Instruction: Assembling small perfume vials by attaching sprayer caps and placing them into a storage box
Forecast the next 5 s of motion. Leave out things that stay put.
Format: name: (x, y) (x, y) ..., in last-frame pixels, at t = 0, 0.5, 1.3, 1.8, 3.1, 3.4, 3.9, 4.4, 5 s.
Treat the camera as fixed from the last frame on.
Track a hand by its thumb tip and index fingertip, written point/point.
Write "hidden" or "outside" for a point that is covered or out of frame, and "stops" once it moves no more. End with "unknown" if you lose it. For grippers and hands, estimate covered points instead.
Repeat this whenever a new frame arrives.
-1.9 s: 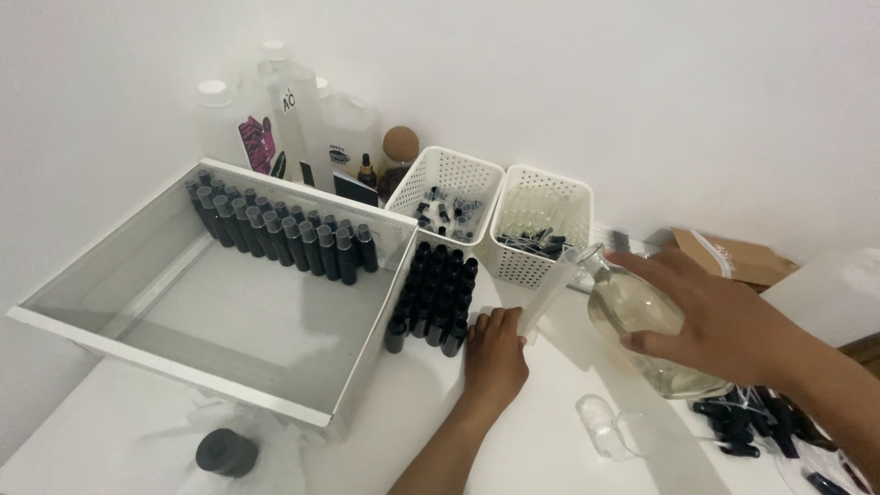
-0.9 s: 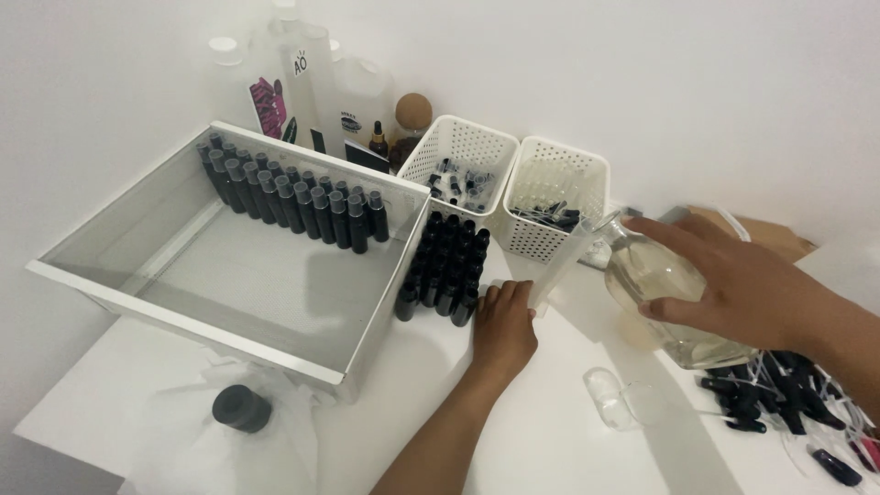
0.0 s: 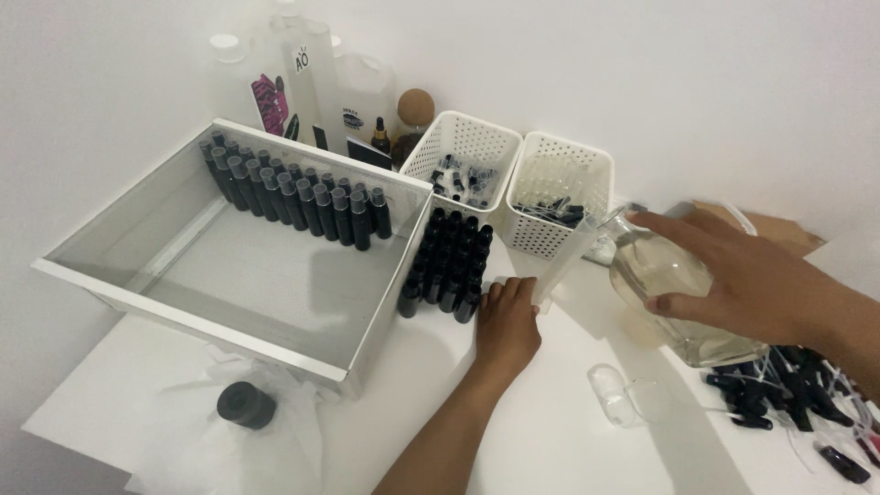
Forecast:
glass bottle of yellowish liquid: (672, 292) (672, 290) (673, 291) (672, 291) (610, 286) (613, 280) stops
right hand: (655, 307)/(632, 211) (656, 305)/(633, 211) (657, 306)/(632, 209) (654, 305)/(632, 210) (598, 305)/(634, 248) (608, 301)/(645, 238) (610, 291)/(673, 220) (716, 301)/(755, 286) (663, 309)/(710, 285)

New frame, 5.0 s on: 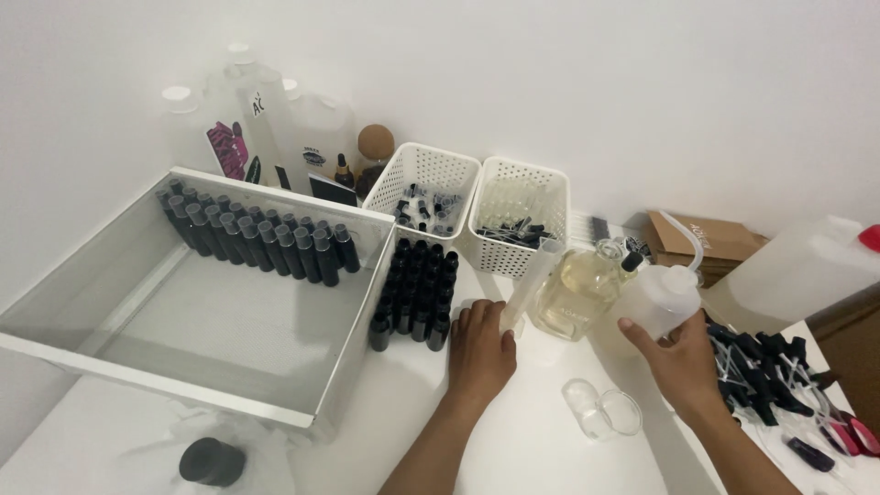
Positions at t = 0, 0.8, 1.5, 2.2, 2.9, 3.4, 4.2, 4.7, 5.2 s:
plastic squeeze wash bottle with curved spout: (650, 308) (687, 326) (683, 320) (687, 318) (694, 315) (691, 315) (680, 321) (666, 308) (654, 302)
left hand: (506, 336)/(504, 307) (507, 335)/(505, 309) (507, 335)/(505, 309) (508, 335)/(505, 310) (507, 335)/(504, 310) (509, 335)/(505, 309) (508, 337)/(504, 308) (492, 335)/(496, 298) (498, 330)/(495, 289)
right hand: (625, 322)/(667, 294) (668, 347)/(702, 290) (661, 336)/(701, 277) (666, 335)/(714, 278) (673, 331)/(723, 275) (673, 331)/(723, 272) (665, 340)/(717, 286) (631, 320)/(685, 299) (650, 418)/(653, 352)

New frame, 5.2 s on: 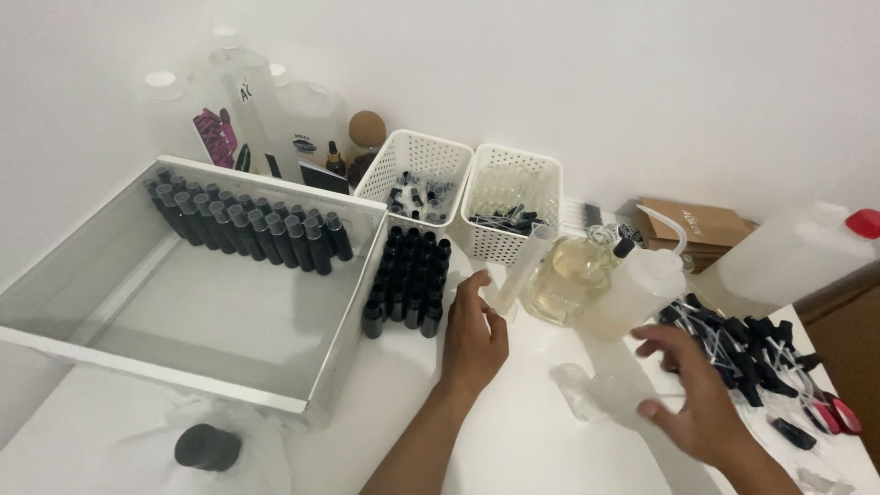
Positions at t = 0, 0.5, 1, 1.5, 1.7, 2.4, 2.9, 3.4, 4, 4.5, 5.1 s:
clear plastic graduated cylinder: (521, 269) (521, 269) (522, 269) (578, 283) (631, 312) (627, 295) (622, 290) (620, 288) (623, 283) (624, 281) (626, 272)
small clear glass beaker: (600, 397) (557, 327) (502, 290) (498, 290) (503, 291) (513, 297) stops
left hand: (489, 315)/(487, 275) (541, 359)/(512, 296) (515, 316)/(488, 279) (510, 311)/(480, 277) (514, 313)/(487, 279) (524, 320)/(500, 288) stops
right hand: (638, 399)/(641, 335) (572, 348)/(581, 297) (536, 257)/(567, 221) (593, 257)/(588, 242) (626, 268)/(595, 263) (592, 275)/(585, 283) (579, 274)/(581, 283) (576, 270)/(579, 280) (577, 262)/(585, 273) (578, 262)/(587, 272) (580, 265)/(590, 268)

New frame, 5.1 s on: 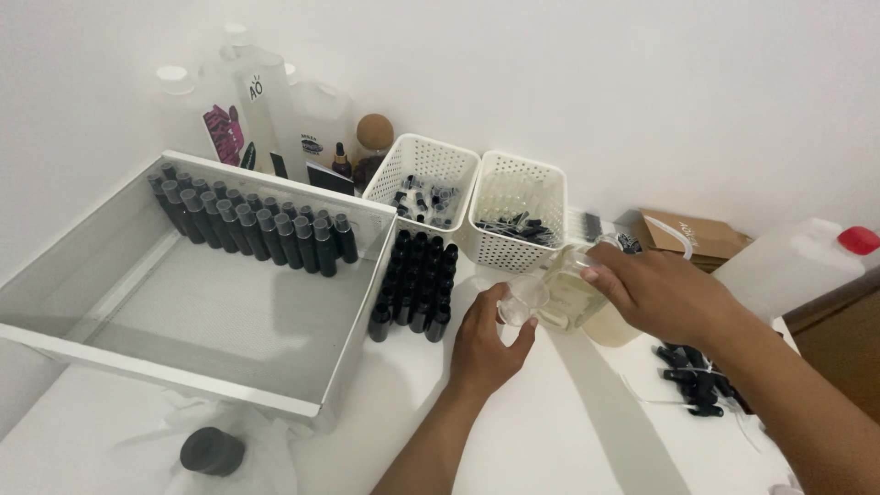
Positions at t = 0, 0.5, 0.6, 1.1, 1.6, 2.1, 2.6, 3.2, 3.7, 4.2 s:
clear plastic graduated cylinder: (633, 281) (633, 274) (634, 274) (633, 266) (632, 264) (633, 265) (644, 273) (539, 249) (539, 257) (539, 257)
small clear glass beaker: (521, 301) (521, 302) (522, 302) (522, 302) (520, 302) (521, 303) (518, 302) (511, 304) (512, 305) (547, 304)
left hand: (531, 324)/(509, 291) (532, 325)/(509, 292) (531, 324)/(509, 291) (531, 323)/(507, 287) (529, 323)/(506, 290) (531, 325)/(508, 289) (524, 319)/(506, 285) (525, 326)/(497, 290) (525, 326)/(499, 291) (556, 356)/(524, 292)
right hand: (590, 273)/(598, 276) (592, 271)/(605, 278) (594, 270)/(608, 278) (593, 265)/(608, 276) (591, 263)/(611, 280) (586, 262)/(604, 278) (554, 296)/(563, 281) (546, 223)/(560, 219) (571, 252)/(590, 236) (544, 322)/(552, 287)

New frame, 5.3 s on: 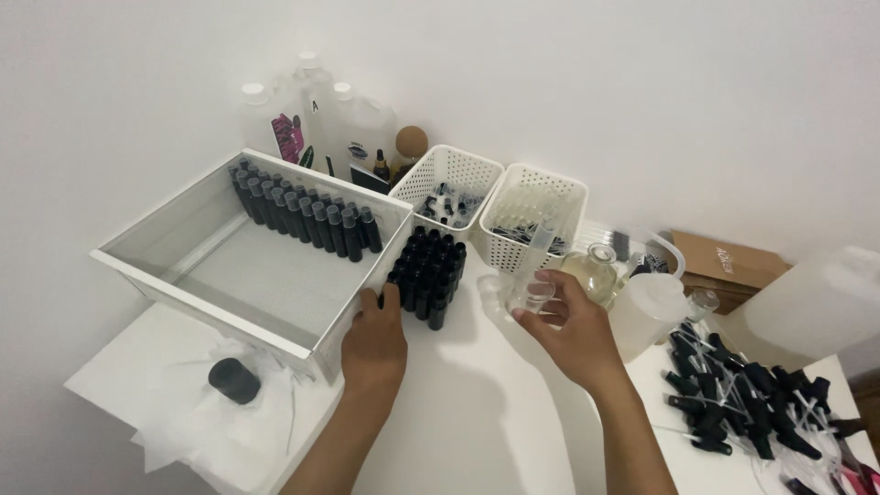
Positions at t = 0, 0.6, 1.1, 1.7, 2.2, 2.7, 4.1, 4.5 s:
small clear glass beaker: (538, 293) (536, 287) (591, 266) (611, 235) (596, 238) stops
small black perfume vial: (437, 313) (441, 302) (516, 269) (536, 245) (544, 254) stops
left hand: (384, 324)/(385, 297) (447, 311)/(445, 287) (519, 256)/(524, 238) (532, 242)/(548, 219) (543, 257)/(554, 231) (543, 258)/(554, 230) (541, 260)/(555, 236) (541, 261)/(556, 237)
right hand: (516, 314)/(542, 278) (517, 307)/(543, 271) (583, 282)/(623, 238) (610, 258)/(642, 218) (599, 264)/(624, 223) (597, 264)/(625, 241) (609, 266)/(628, 232) (611, 267)/(629, 231)

